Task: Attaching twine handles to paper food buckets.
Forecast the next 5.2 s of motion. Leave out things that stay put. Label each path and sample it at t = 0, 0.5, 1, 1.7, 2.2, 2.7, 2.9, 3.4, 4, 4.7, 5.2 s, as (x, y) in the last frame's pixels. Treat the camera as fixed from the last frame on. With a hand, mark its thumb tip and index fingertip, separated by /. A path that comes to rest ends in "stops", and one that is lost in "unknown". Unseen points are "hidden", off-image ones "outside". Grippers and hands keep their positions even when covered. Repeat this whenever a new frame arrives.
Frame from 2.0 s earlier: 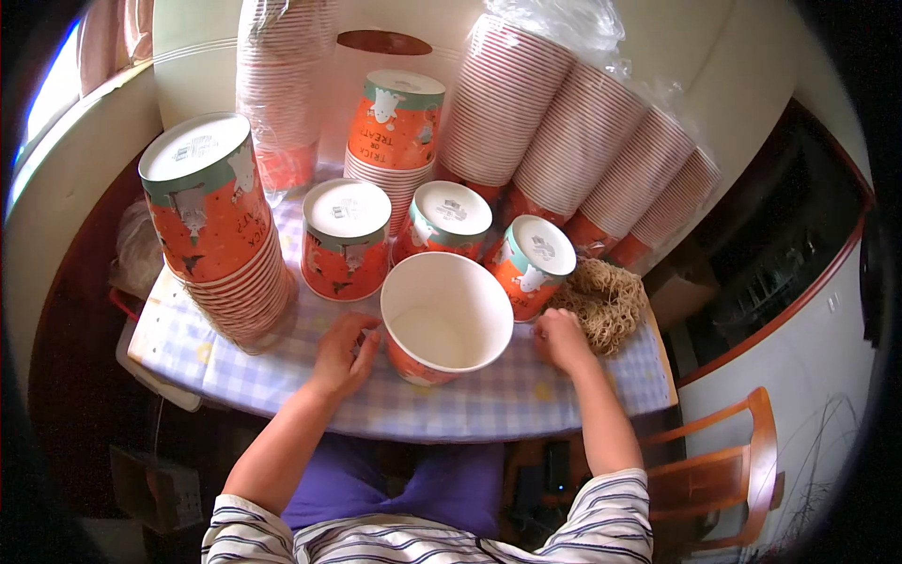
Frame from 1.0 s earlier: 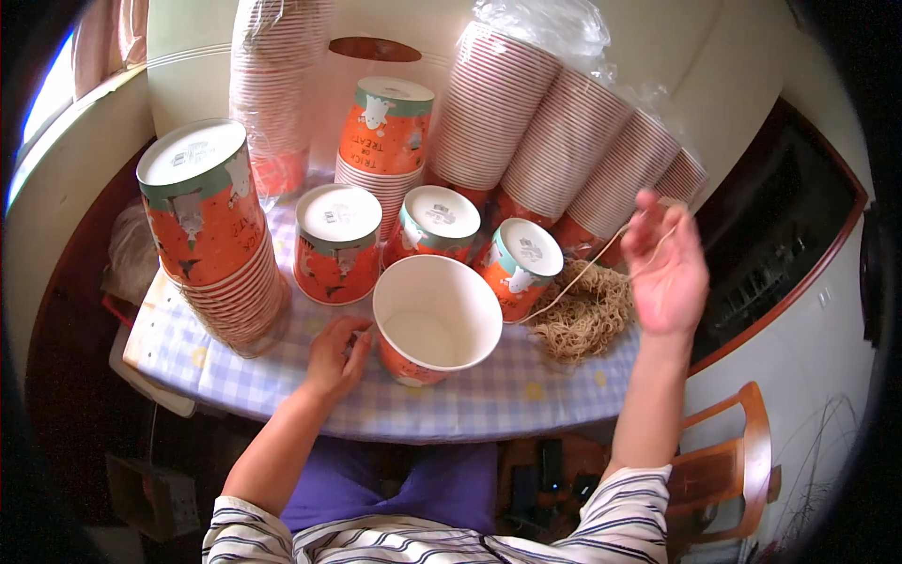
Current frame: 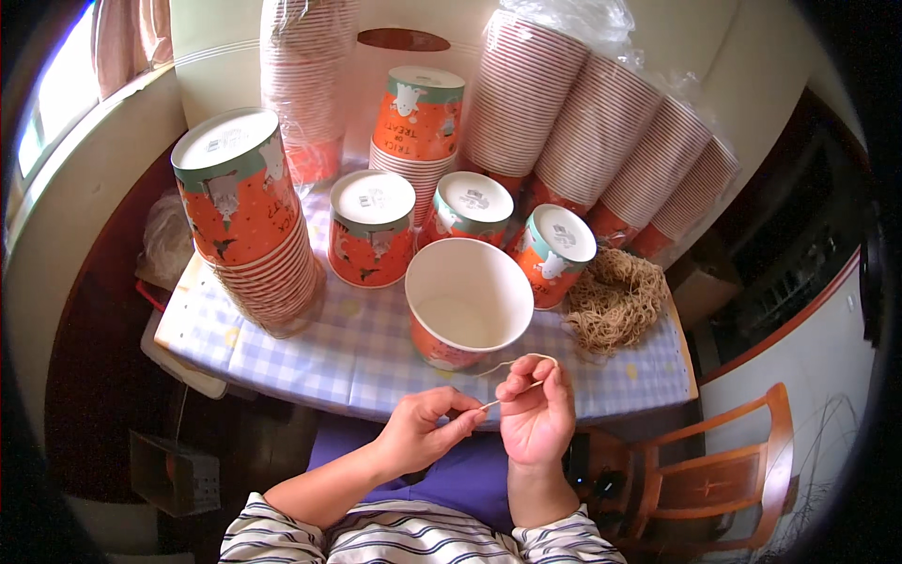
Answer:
piece of twine: (519, 381) (478, 420) (456, 415) (455, 418) (460, 405) (451, 390) (446, 359) (425, 281) (411, 279) (410, 275) (417, 310)
left hand: (479, 417)/(480, 412) (471, 425)/(471, 423) (447, 417)/(447, 414) (448, 418)/(445, 413) (447, 409)/(452, 402) (436, 398)/(441, 386) (425, 366)/(435, 351) (401, 289)/(411, 273) (391, 283)/(400, 271) (398, 280)/(404, 266) (390, 315)/(390, 318)
right hand: (561, 371)/(542, 372) (503, 417)/(517, 372) (452, 425)/(450, 401) (459, 416)/(464, 406) (462, 410)/(469, 397) (460, 396)/(463, 383) (454, 361)/(459, 348) (430, 284)/(431, 283) (424, 279)/(422, 274) (420, 274)/(420, 272) (437, 302)/(435, 291)

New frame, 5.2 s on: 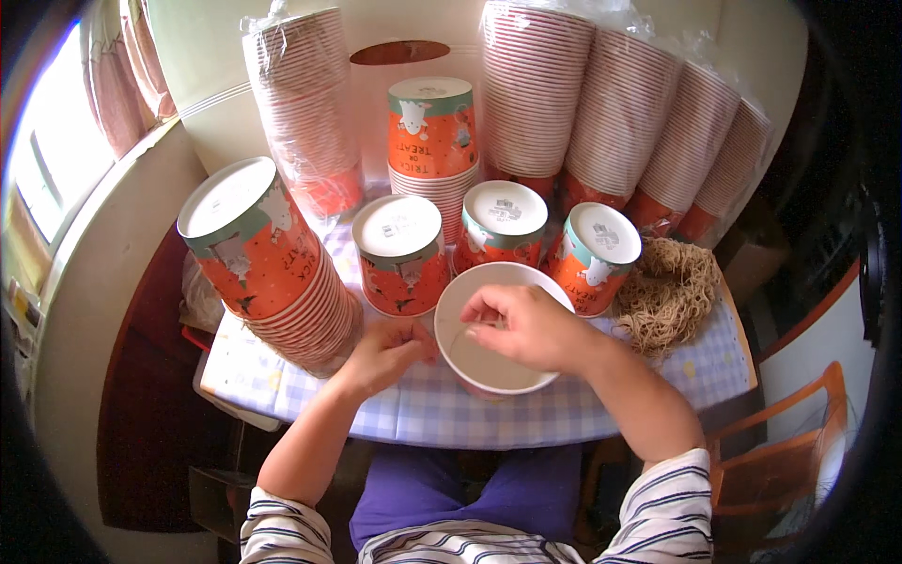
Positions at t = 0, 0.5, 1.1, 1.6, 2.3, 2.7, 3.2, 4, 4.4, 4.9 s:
open orange paper bucket: (502, 333) (514, 334) (505, 321) (506, 322) (507, 323) (504, 323) (491, 316) (487, 313) stops
piece of twine: (454, 340) (468, 389) (470, 375) (474, 382) (474, 375) stops
left hand: (428, 346)/(429, 348) (430, 397)/(448, 406) (454, 394)/(458, 398) (466, 406)/(467, 403) (457, 393)/(472, 370) (462, 390)/(466, 378) (465, 384)/(469, 384) stops
right hand: (471, 333)/(470, 319) (484, 413)/(482, 405) (467, 409)/(460, 408) (471, 400)/(479, 395) (476, 408)/(479, 403) (480, 398)/(486, 391) (480, 380)/(482, 370) (484, 381)/(483, 374) (477, 385)/(473, 380) (478, 383)/(471, 382)

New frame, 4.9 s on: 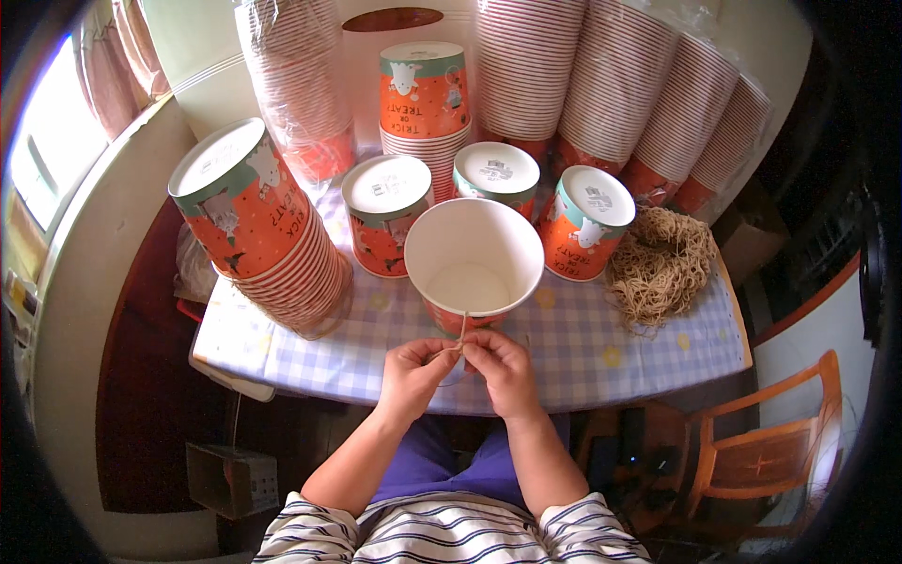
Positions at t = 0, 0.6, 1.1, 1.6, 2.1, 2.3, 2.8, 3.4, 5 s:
left hand: (454, 351)/(458, 350) (450, 355)/(453, 345) (451, 352)/(450, 344) (445, 354)/(445, 355) (443, 353)/(444, 351) (440, 348)/(442, 347) (439, 347)/(442, 342) (437, 347)/(439, 341) (431, 346)/(436, 345)

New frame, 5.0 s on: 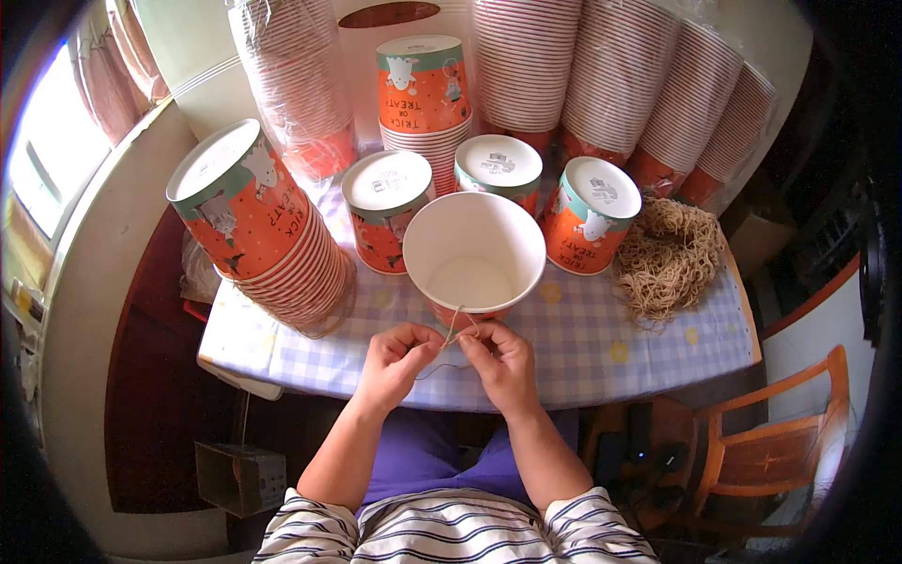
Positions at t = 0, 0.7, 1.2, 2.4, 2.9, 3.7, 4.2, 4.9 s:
piece of twine: (451, 337) (452, 337) (453, 336) (454, 339) (463, 358) (464, 361) (465, 362) (445, 380)
left hand: (434, 344)/(439, 342) (440, 345)/(440, 347) (440, 348)/(441, 352) (439, 367)/(442, 366) (455, 392)/(454, 388) (458, 400)/(457, 396) (457, 403)/(460, 397) (460, 323)/(471, 289)
right hand: (462, 337)/(460, 337) (451, 343)/(450, 339) (455, 338)/(454, 338) (444, 355)/(445, 352) (461, 326)/(459, 324) (464, 312)/(462, 321) (461, 316)/(461, 321) (478, 334)/(465, 339)

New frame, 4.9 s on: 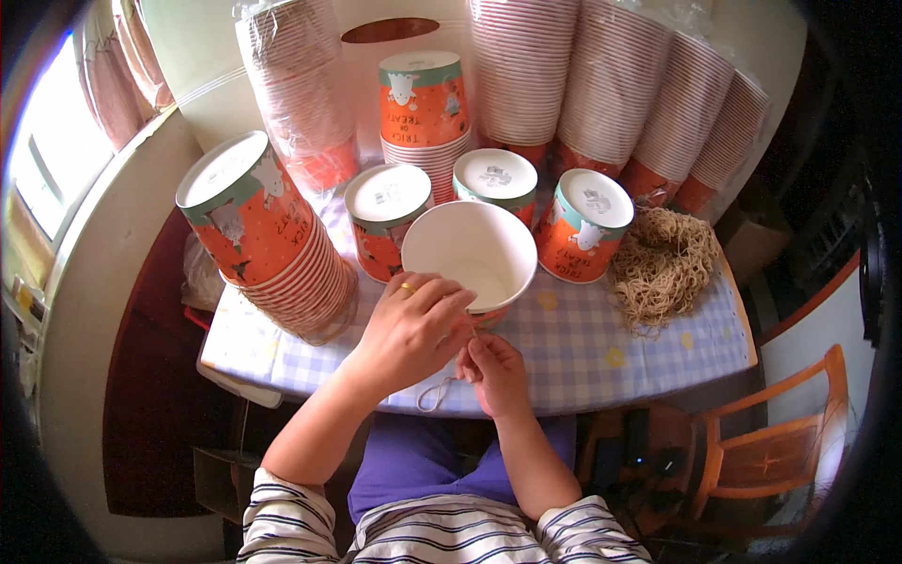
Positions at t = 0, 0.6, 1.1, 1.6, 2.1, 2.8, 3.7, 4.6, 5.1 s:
piece of twine: (444, 385) (452, 384) (451, 384) (458, 386) (513, 385) (483, 362) (483, 354) (460, 394) (467, 386)
left hand: (458, 329)/(469, 296) (463, 334)/(476, 310) (458, 328)/(474, 308) (431, 345)/(432, 321) (454, 427)/(465, 429) (422, 386)/(428, 387) (421, 365)/(434, 353) (426, 398)/(449, 398) (445, 414)/(453, 423)
right hand: (476, 341)/(463, 346) (468, 346)/(456, 344) (459, 350)/(448, 350) (480, 361)/(464, 366) (553, 350)/(532, 356) (462, 474)/(449, 429) outside/(423, 555) (464, 395)/(467, 392) (462, 417)/(461, 375)

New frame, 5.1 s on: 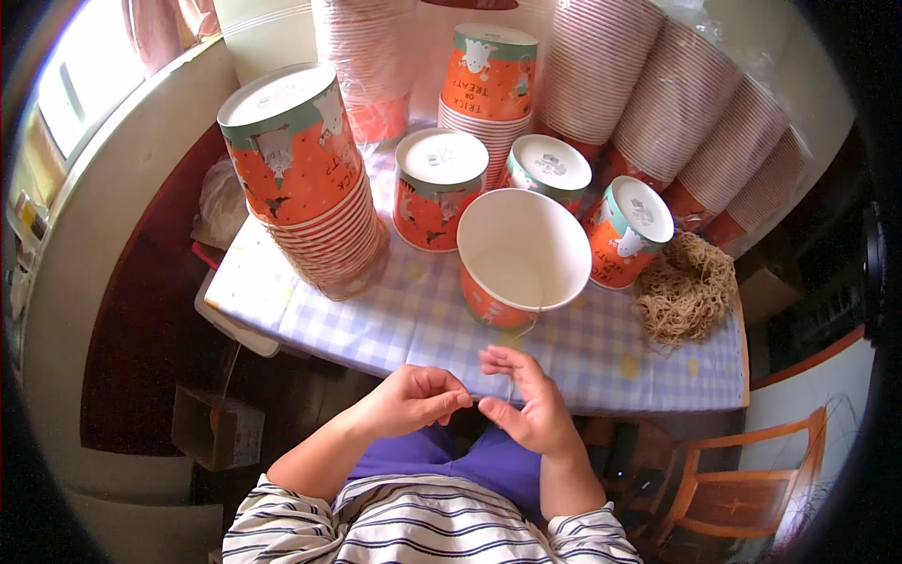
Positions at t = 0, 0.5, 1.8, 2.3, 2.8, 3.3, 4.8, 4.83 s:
open orange paper bucket: (521, 258) (521, 258) (521, 260) (533, 282) (530, 293) stops
piece of twine: (490, 369) (516, 347) (571, 240) (593, 263) (581, 262) hidden (571, 256) (571, 255)
left hand: (464, 395)/(468, 405) (463, 402)/(459, 404) (504, 215)/(511, 193) (495, 229)/(503, 219) (496, 246)/(498, 235) (504, 237)/(496, 241) (508, 249)/(504, 218) (507, 244)/(507, 213)
right hand: (482, 400)/(488, 357) (473, 408)/(475, 396) (577, 247)/(581, 245) (584, 256)/(585, 253) (577, 266)/(578, 264) unknown

